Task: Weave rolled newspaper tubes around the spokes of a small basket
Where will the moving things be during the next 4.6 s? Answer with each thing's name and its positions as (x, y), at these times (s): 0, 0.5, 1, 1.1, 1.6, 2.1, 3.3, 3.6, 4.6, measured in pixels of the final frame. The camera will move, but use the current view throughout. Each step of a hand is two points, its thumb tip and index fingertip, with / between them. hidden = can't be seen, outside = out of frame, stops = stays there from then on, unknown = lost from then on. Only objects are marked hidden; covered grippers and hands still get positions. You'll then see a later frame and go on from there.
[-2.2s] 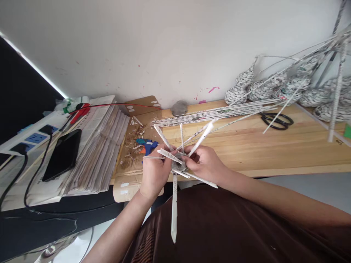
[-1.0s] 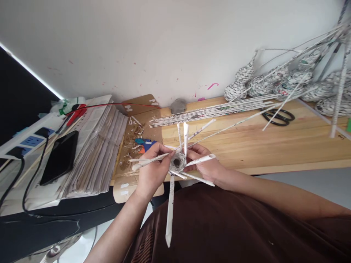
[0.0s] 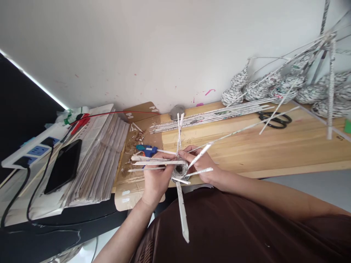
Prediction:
small woven newspaper basket with spokes: (180, 169) (179, 168) (179, 170) (179, 170) (180, 172) (180, 171) (181, 178) (181, 179) (184, 181)
left hand: (175, 158)/(176, 159) (172, 161)/(177, 156) (171, 159)/(173, 155) (172, 160)/(175, 157) (173, 160)/(175, 159) (167, 169)/(168, 161) (181, 162)/(180, 162) (179, 162)/(177, 164) (179, 166)/(177, 163)
right hand: (178, 152)/(184, 157) (179, 160)/(181, 159) (178, 157)/(179, 161) (177, 157)/(178, 160) (177, 158)/(178, 161) (180, 158)/(181, 161) (180, 165)/(178, 168) (179, 166)/(180, 167) (183, 168)/(185, 166)

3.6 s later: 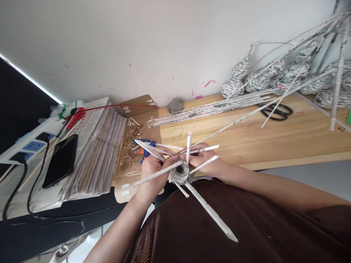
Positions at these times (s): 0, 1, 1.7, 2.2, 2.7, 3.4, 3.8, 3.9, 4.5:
small woven newspaper basket with spokes: (179, 172) (182, 174) (186, 172) (187, 171) (186, 173) (187, 173) (189, 175) stops
left hand: (177, 155)/(175, 157) (177, 159)/(175, 157) (177, 160)/(178, 158) (176, 160)/(179, 160) (175, 162)/(181, 161) (175, 163)/(178, 164) (179, 165)/(185, 166) (180, 164)/(185, 164) (183, 163)/(187, 154)
right hand: (177, 159)/(178, 160) (181, 161)/(183, 159) (182, 152)/(185, 153) (186, 146)/(186, 146) (191, 139)/(186, 149) (185, 162)/(187, 158) (184, 159)/(187, 159) (184, 159)/(187, 159) (187, 162)/(188, 157)

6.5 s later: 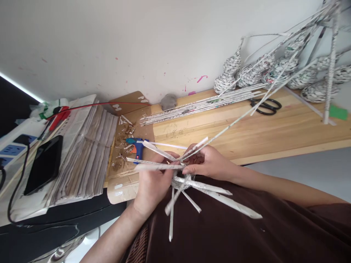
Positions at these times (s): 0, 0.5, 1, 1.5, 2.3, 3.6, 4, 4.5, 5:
small woven newspaper basket with spokes: (183, 177) (183, 173) (183, 170) (185, 167) (183, 164) (185, 168) (186, 170) stops
left hand: (176, 161)/(177, 158) (176, 159)/(177, 154) (174, 156)/(174, 155) (177, 152)/(177, 153) (177, 150)/(178, 151) (179, 155)/(182, 155) (185, 157)/(187, 155) (183, 154)/(184, 156) (181, 158)/(188, 153)
right hand: (183, 174)/(184, 163) (184, 161)/(185, 162) (183, 157)/(183, 156) (182, 154)/(183, 153) (183, 147)/(186, 147) (195, 161)/(191, 162) (200, 160)/(194, 163) (192, 158)/(186, 158) (185, 162)/(193, 157)

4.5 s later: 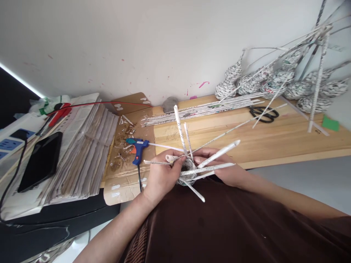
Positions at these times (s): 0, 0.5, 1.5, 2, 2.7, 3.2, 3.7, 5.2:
small woven newspaper basket with spokes: (187, 172) (187, 173) (169, 168) (169, 167) (167, 167) (168, 166) (170, 167) (173, 167)
left hand: (184, 157)/(185, 158) (182, 161)/(188, 156) (165, 159)/(165, 159) (164, 159)/(164, 157) (160, 157)/(167, 154) (160, 156)/(168, 155) (161, 154)/(165, 155) (166, 155)/(168, 157)
right hand: (193, 160)/(187, 161) (186, 165)/(193, 160) (164, 163)/(167, 155) (168, 149)/(170, 147) (171, 141)/(173, 149) (176, 156)/(176, 156) (181, 159)/(178, 157) (178, 157)/(180, 151)

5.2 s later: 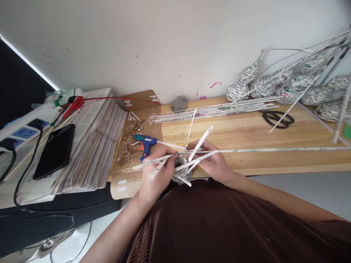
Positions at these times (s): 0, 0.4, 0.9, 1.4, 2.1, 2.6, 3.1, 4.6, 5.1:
small woven newspaper basket with spokes: (183, 167) (182, 169) (181, 164) (180, 164) (175, 168) (175, 174) (178, 164) (175, 161) (175, 159)
left hand: (175, 154)/(177, 156) (176, 153)/(178, 155) (174, 151)/(177, 150) (174, 153)/(177, 150) (168, 159)/(171, 153) (172, 158)/(174, 157) (174, 155)/(174, 150) (169, 156)/(172, 157) (168, 157)/(173, 148)
right hand: (188, 157)/(190, 151) (194, 159)/(192, 159) (190, 159)/(188, 160) (188, 156)/(187, 161) (183, 156)/(183, 159) (181, 162)/(179, 163) unknown

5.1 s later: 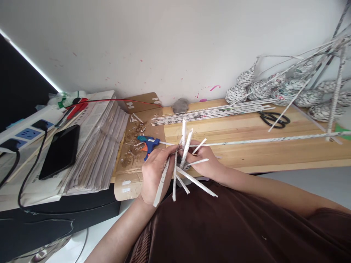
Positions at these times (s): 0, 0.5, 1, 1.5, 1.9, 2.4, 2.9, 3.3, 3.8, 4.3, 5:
left hand: (174, 156)/(178, 147) (177, 158)/(181, 151) (174, 153)/(179, 152) (176, 150)/(174, 149) (173, 158)/(177, 153) (176, 150)/(177, 153) (176, 137)/(177, 140) (164, 140)/(171, 139) (182, 156)/(173, 143) (181, 159)/(173, 147) (178, 150)/(179, 148)
right hand: (176, 153)/(180, 153) (178, 155)/(179, 156) (177, 155)/(181, 155) (178, 154)/(181, 154) (178, 155)/(179, 155) (176, 157)/(178, 156) (181, 146)/(182, 146) (188, 137)/(188, 137) (183, 145)/(183, 143) (181, 149)/(182, 146) (181, 150)/(181, 151)

